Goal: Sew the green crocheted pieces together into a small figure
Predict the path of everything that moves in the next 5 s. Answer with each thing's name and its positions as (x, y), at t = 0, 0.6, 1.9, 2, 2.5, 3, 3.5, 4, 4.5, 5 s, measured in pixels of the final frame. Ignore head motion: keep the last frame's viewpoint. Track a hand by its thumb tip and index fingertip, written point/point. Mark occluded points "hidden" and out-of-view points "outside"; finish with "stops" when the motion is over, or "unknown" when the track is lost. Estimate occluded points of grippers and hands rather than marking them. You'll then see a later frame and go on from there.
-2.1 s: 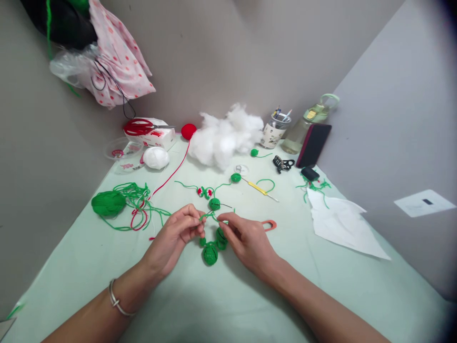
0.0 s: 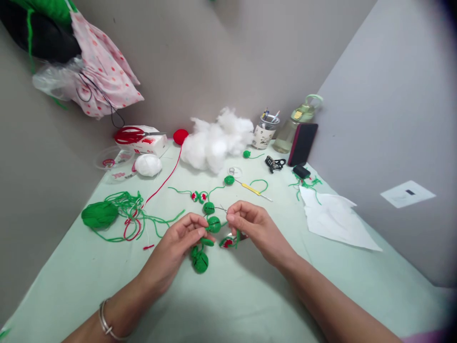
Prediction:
metal yarn needle: (224, 210) hidden (235, 204) (233, 207) hidden hidden hidden hidden (216, 231) hidden
left hand: (207, 227)/(207, 228) (206, 223)/(210, 227) (210, 231)/(212, 238) (211, 231)/(213, 239) (212, 231)/(216, 238) (211, 230)/(214, 239) (211, 234)/(214, 242) (210, 231)/(213, 242) (206, 226)/(206, 240) (211, 234)/(203, 251)
right hand: (225, 214)/(229, 222) (225, 221)/(227, 226) (233, 209)/(235, 214) (233, 210)/(234, 214) (219, 228)/(219, 233) (219, 229)/(216, 234) (221, 233)/(213, 237) (224, 234)/(213, 238) (223, 236)/(212, 238) (225, 225)/(215, 217)

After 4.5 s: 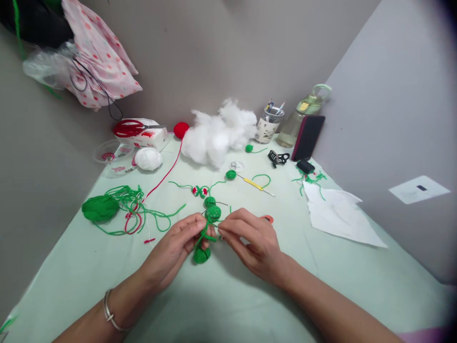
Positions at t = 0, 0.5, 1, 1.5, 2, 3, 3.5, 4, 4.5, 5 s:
green crocheted figure: (206, 235) (208, 240) (209, 253) (204, 257) (206, 266) (205, 231) (205, 226) (205, 226) (204, 224) (205, 232)
metal yarn needle: (217, 226) hidden hidden hidden (247, 201) (227, 214) (228, 214) (226, 215) (220, 220) (221, 223)
left hand: (207, 220)/(207, 235) (212, 229)/(203, 245) (215, 230)/(210, 241) (219, 232)/(212, 239) (224, 245)/(219, 248) (210, 222)/(212, 212) (207, 221)/(203, 215) (207, 217)/(203, 216) (208, 219)/(204, 208) (209, 221)/(207, 215)
right hand: (225, 231)/(213, 233) (227, 219)/(216, 211) (217, 231)/(207, 231) (228, 221)/(225, 230) (241, 201)/(244, 208) (230, 214)/(229, 220) (229, 213)/(229, 219) (228, 213)/(227, 220) (229, 218)/(224, 224) (232, 219)/(224, 227)

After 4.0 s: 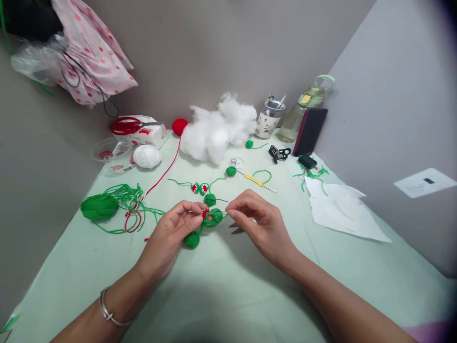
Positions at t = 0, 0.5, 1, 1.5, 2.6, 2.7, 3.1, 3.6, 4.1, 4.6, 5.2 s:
green crocheted figure: (204, 223) (203, 221) (205, 229) (212, 238) (206, 241) (205, 241) (213, 238) (213, 249) (218, 251) (213, 236) (206, 227)
metal yarn needle: (226, 212) (220, 217) (221, 220) (212, 233) hidden hidden hidden hidden hidden (240, 204) (224, 214)
left hand: (206, 214)/(203, 213) (207, 216)/(204, 205) (209, 218)/(207, 212) (212, 225)/(212, 219) (214, 223)/(210, 218) (213, 222)/(209, 219) (216, 228)/(214, 222) (221, 235)/(216, 242) (228, 244)/(224, 245) (213, 223)/(213, 220) (209, 218)/(206, 214)
right hand: (228, 210)/(227, 216) (229, 215)/(224, 221) (232, 216)/(224, 224) (222, 224)/(221, 231) (221, 229)/(210, 232) (221, 230)/(212, 236) (217, 225)/(213, 232) (214, 227)/(216, 236) (244, 192)/(248, 203) (242, 204)/(242, 208) (226, 215)/(225, 220)

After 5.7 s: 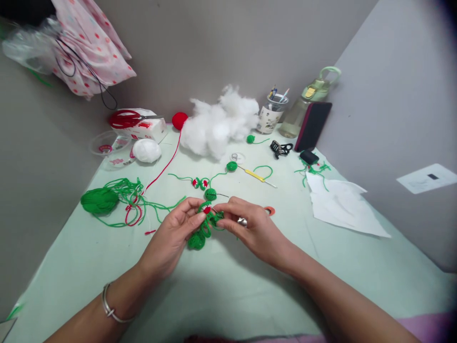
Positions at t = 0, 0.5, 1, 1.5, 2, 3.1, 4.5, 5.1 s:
green crocheted figure: (205, 225) (204, 224) (203, 225) (206, 230) (212, 238) (212, 228) (210, 228) (206, 226)
metal yarn needle: (216, 210) (219, 212) (215, 213) (217, 218) (219, 220) hidden (239, 194) (216, 216)
left hand: (210, 212)/(206, 207) (206, 208)/(203, 206) (208, 209)/(204, 210) (212, 213)/(211, 216) (213, 219)/(213, 216) (209, 213)/(207, 211) (216, 218)/(207, 218) (208, 211)/(200, 210)
right hand: (219, 222)/(210, 216) (224, 213)/(221, 216) (226, 213)/(219, 218) (228, 215)/(222, 224) (225, 219)/(221, 226) (226, 210)/(219, 209) (242, 200)/(240, 203) (227, 219)/(222, 225)

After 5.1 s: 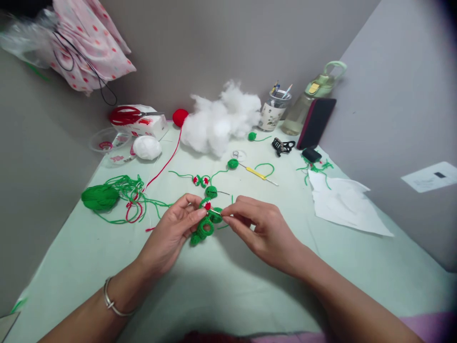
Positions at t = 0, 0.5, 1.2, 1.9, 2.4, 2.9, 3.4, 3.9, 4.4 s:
green crocheted figure: (206, 223) (206, 222) (212, 233) (219, 223) (221, 222) (221, 227) (211, 227) (210, 232) (203, 222)
metal yarn needle: (216, 213) (224, 212) (226, 203) (227, 194) (227, 194) (228, 193) (233, 191) (257, 181) (217, 222)
left hand: (208, 209)/(201, 208) (209, 205)/(202, 205) (216, 216)/(214, 216) (222, 224)/(218, 225) (221, 225)/(214, 229) (224, 230)/(215, 235) (213, 211)/(211, 218) (218, 214)/(214, 224) (205, 205)/(204, 209)
right hand: (228, 216)/(222, 223) (226, 215)/(224, 220) (218, 216)/(226, 222) (224, 206)/(236, 209) (223, 208)/(234, 210) (225, 204)/(235, 209) (227, 200)/(236, 206) (253, 183)/(261, 193) (217, 222)/(220, 230)

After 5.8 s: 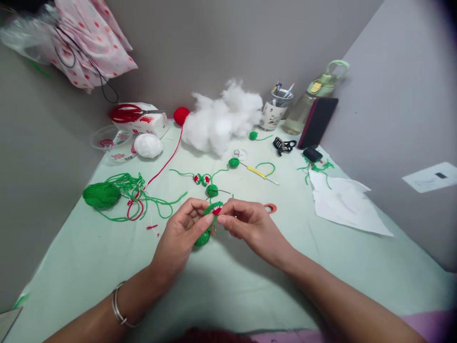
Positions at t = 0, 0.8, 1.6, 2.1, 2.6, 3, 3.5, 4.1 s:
green crocheted figure: (209, 222) (213, 219) (218, 229) (215, 240) (222, 249) (202, 237) (194, 233) (199, 237)
metal yarn needle: hidden hidden (236, 191) (243, 188) (240, 191) (254, 175) (236, 181) (236, 181)
orange thread snips: (269, 209) (269, 209) (269, 209) (269, 209) (269, 209) (269, 209) (249, 216) (231, 221)
left hand: (213, 214)/(209, 213) (217, 218)/(214, 219) (225, 223)/(216, 231) (224, 220)/(231, 233) (229, 234)/(223, 247) (220, 217)/(214, 224) (212, 208)/(207, 210) (213, 207)/(208, 215)
right hand: (215, 218)/(220, 228) (222, 220)/(212, 206) (237, 195)/(239, 201) (243, 186)/(246, 197) (241, 188)/(246, 199) (254, 173)/(255, 179) (254, 220)/(253, 218) (230, 229)/(227, 226)

